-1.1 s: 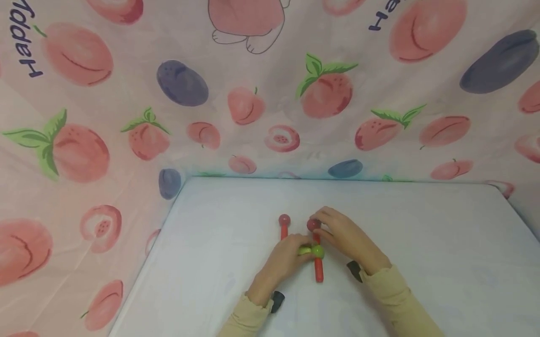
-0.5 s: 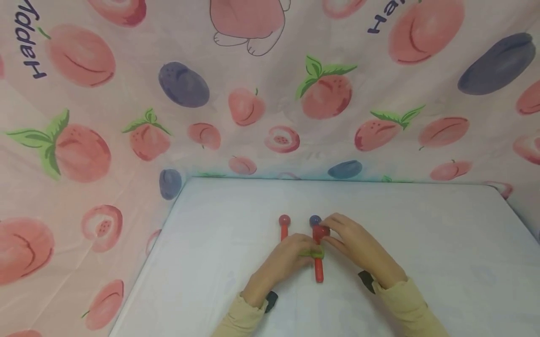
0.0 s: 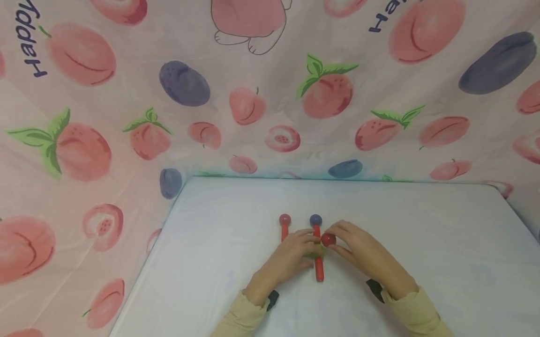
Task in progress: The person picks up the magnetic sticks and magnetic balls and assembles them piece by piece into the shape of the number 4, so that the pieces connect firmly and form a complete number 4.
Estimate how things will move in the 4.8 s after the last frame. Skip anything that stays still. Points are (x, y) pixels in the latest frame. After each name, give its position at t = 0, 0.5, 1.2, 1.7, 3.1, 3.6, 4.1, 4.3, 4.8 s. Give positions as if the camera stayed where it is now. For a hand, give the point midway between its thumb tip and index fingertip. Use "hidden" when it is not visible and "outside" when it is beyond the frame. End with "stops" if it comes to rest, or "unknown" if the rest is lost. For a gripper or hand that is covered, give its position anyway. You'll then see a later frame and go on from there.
dark red magnetic ball: (328, 240) (332, 249) (333, 260) (330, 270) (325, 287) stops
right hand: (329, 242) (333, 251) (333, 264) (330, 274) (324, 288) stops

